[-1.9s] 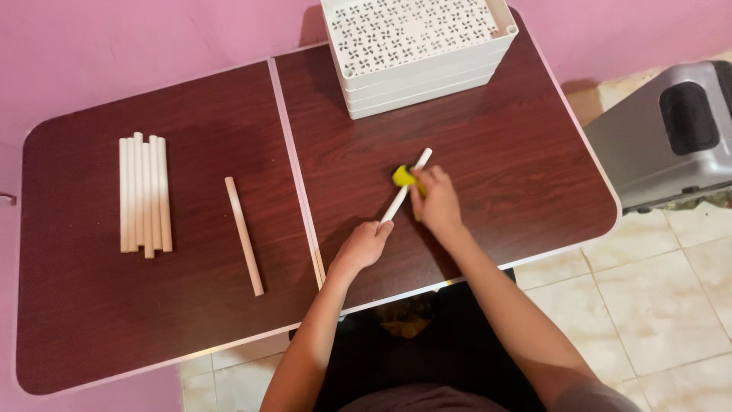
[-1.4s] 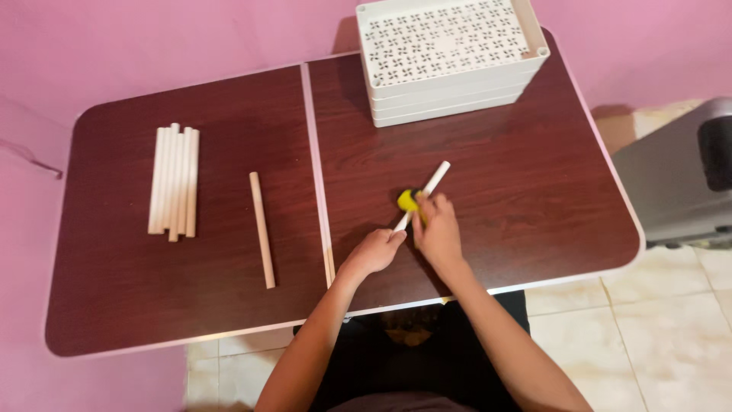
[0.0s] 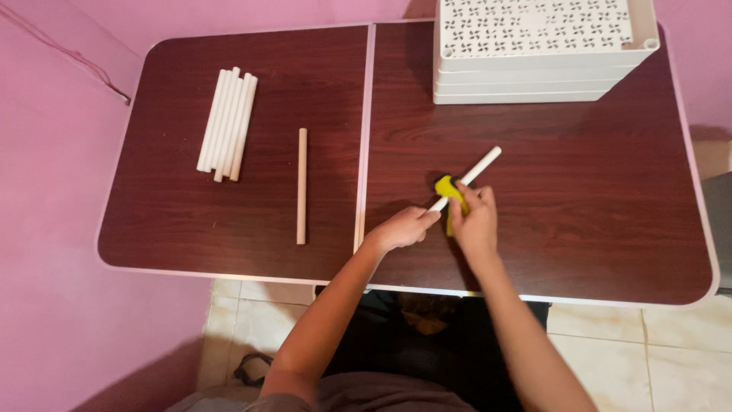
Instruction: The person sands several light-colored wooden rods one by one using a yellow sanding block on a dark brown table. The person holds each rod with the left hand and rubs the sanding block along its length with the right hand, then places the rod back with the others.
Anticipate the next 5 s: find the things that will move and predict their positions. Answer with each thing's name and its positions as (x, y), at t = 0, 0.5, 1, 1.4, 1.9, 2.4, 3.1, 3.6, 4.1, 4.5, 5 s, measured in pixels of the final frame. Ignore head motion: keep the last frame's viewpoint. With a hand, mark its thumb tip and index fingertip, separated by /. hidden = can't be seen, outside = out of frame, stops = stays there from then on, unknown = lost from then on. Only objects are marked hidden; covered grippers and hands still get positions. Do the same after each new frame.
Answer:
yellow and black sanding pad: (451, 197) (457, 185) (480, 152) (444, 215) (430, 173) (416, 151) (396, 174) (396, 177) (393, 175) stops
light-colored rod: (457, 189) (457, 187) (455, 180) (464, 186) (418, 195) (361, 190) (267, 156) (257, 130) (256, 120) (252, 118) (263, 125)
left hand: (438, 212)/(429, 231) (439, 210)/(429, 229) (439, 207)/(429, 229) (444, 214)/(441, 220) (390, 241)/(384, 257) (322, 217)/(319, 207) (255, 188)/(245, 179) (256, 156)/(252, 157) (250, 141)/(252, 142) (251, 136)/(250, 137) (311, 206)/(302, 197)
right hand: (453, 202)/(458, 184) (460, 189)/(468, 173) (481, 152)/(489, 138) (443, 218)/(447, 199) (434, 186)/(432, 159) (412, 153)/(419, 133) (393, 176)/(397, 160) (394, 180)/(398, 163) (392, 179)/(395, 163) (392, 179)/(395, 162) (386, 186)/(393, 154)

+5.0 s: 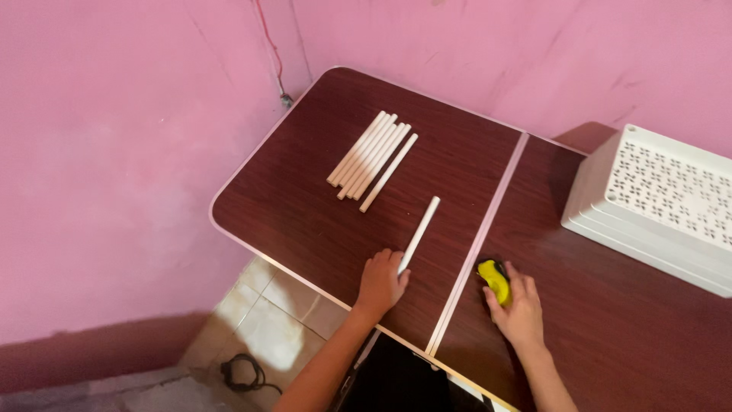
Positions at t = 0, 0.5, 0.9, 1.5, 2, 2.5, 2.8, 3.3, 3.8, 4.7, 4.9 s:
yellow and black sanding pad: (495, 282) (577, 373) outside outside outside outside outside (625, 411) (582, 341) (605, 312) (569, 327)
light-colored rod: (414, 243) (462, 272) (581, 329) (641, 350) (600, 335) (628, 354) (643, 401) (584, 364) (560, 344) (568, 336) (566, 334)
left hand: (408, 270)/(403, 258) (432, 292)/(432, 285) (556, 378)/(533, 363) outside/(600, 388) (596, 392)/(577, 372) outside/(576, 385) outside (549, 373)/(539, 366) (536, 353)/(524, 348) stops
right hand: (487, 288)/(508, 263) (571, 370)/(585, 350) outside outside outside outside/(592, 399) outside/(609, 392) outside/(632, 397) (578, 349)/(590, 332) (604, 323)/(614, 309) (566, 342)/(576, 325)

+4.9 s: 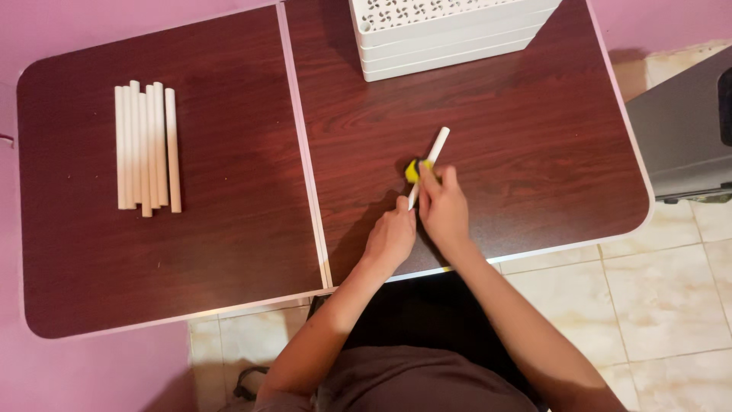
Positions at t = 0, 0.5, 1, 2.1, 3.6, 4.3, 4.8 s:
yellow and black sanding pad: (417, 173) (444, 131) (442, 146) (414, 182) (465, 150) (473, 135) (457, 134)
light-colored rod: (422, 179) (426, 178) (428, 183) (422, 186) (435, 182) (440, 173) (437, 155)
left hand: (414, 211)/(405, 211) (417, 211)/(406, 214) (421, 213)/(409, 215) (398, 208)/(394, 201) (414, 211)/(412, 199) (415, 197)/(411, 188) (413, 175)/(412, 164)
right hand: (422, 187)/(420, 167) (448, 143)/(448, 123) (448, 150)/(447, 138) (416, 196)/(417, 177) (467, 160)/(471, 141) (474, 144)/(480, 125) (462, 145)/(465, 126)

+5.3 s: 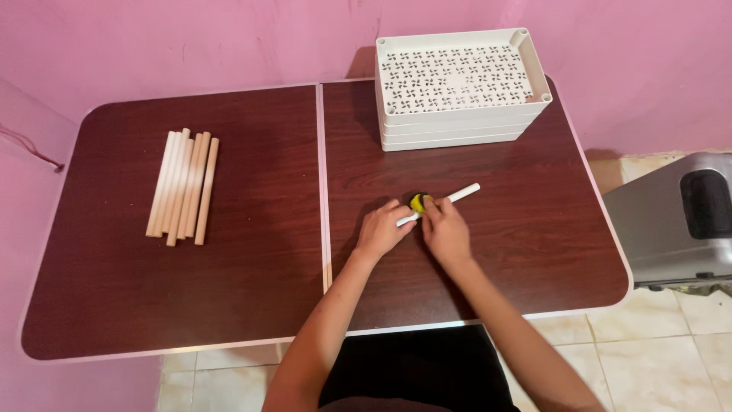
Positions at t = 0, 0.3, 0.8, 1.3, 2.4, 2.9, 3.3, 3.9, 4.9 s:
yellow and black sanding pad: (421, 205) (469, 187) (462, 190) (440, 203) (476, 211) (408, 227) (458, 202) (459, 196) (408, 220)
light-colored rod: (436, 205) (438, 208) (433, 209) (436, 211) (430, 232) (425, 229) (423, 228) stops
left hand: (415, 222)/(413, 213) (415, 222)/(414, 212) (414, 222)/(412, 214) (415, 225)/(414, 214) (404, 248)/(405, 233) (399, 247)/(402, 234) stops
right hand: (425, 216)/(426, 198) (471, 195)/(473, 178) (465, 197)/(466, 180) (445, 212)/(446, 196) (476, 220)/(480, 202) (408, 239)/(409, 221) (456, 212)/(459, 197) (459, 199)/(464, 187) (410, 231)/(411, 214)

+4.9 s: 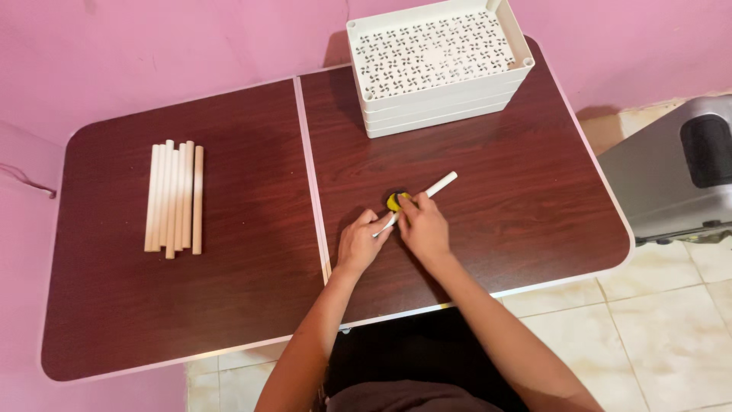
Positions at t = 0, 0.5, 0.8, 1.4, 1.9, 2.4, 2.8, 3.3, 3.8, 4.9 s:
yellow and black sanding pad: (399, 204) (423, 190) (415, 195) (388, 210) (402, 200) (437, 179) (423, 189) (396, 203) (447, 177) (486, 239)
light-colored rod: (413, 206) (419, 203) (412, 203) (408, 208) (403, 209) (404, 206) (407, 207) (406, 205) (408, 207) (487, 189)
left hand: (391, 229)/(395, 214) (396, 225)/(398, 208) (388, 224)/(384, 218) (375, 231)/(377, 219) (376, 231)/(377, 216) (379, 229)/(378, 214) (381, 229)/(380, 216) (382, 228)/(381, 214) (386, 227)/(384, 214) (449, 241)/(460, 205)
right hand: (402, 214)/(401, 198) (423, 199)/(425, 181) (422, 205)/(419, 186) (392, 221)/(390, 202) (405, 211)/(404, 192) (436, 195)/(436, 174) (431, 198)/(428, 180) (402, 217)/(398, 197) (446, 193)/(447, 172) (481, 239)/(476, 221)

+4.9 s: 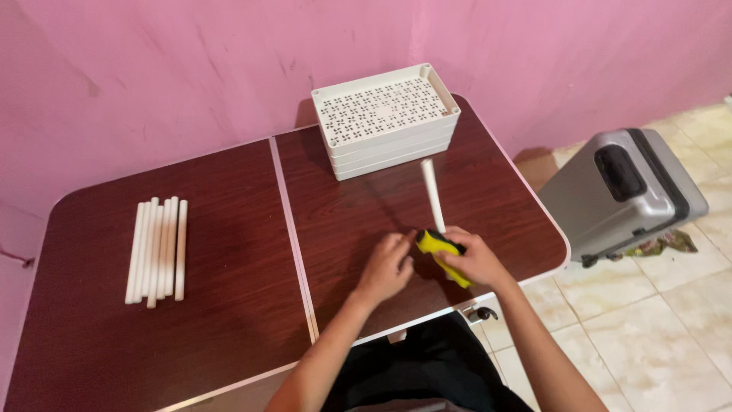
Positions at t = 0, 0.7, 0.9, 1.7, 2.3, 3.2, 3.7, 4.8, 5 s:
yellow and black sanding pad: (443, 255) (443, 241) (443, 235) (397, 221) (385, 225) (404, 207) (381, 227) (415, 203) (394, 217)
light-colored rod: (437, 212) (405, 228) (401, 220) (394, 227) (395, 225) (391, 224) (393, 224) (387, 223) (386, 222)
left hand: (412, 261)/(416, 228) (377, 239)/(379, 229) (376, 235)/(376, 224) (372, 247)/(368, 239) (374, 245)/(370, 237) (370, 247)/(367, 242) (369, 246)/(367, 238) (368, 245)/(363, 246) (368, 244)/(364, 245)
right hand: (439, 255)/(432, 241) (445, 251)/(437, 230) (447, 243)/(440, 223) (401, 229)/(398, 212) (387, 235)/(385, 220) (411, 217)/(404, 202) (384, 240)/(379, 223) (420, 204)/(419, 196) (396, 230)/(396, 214)

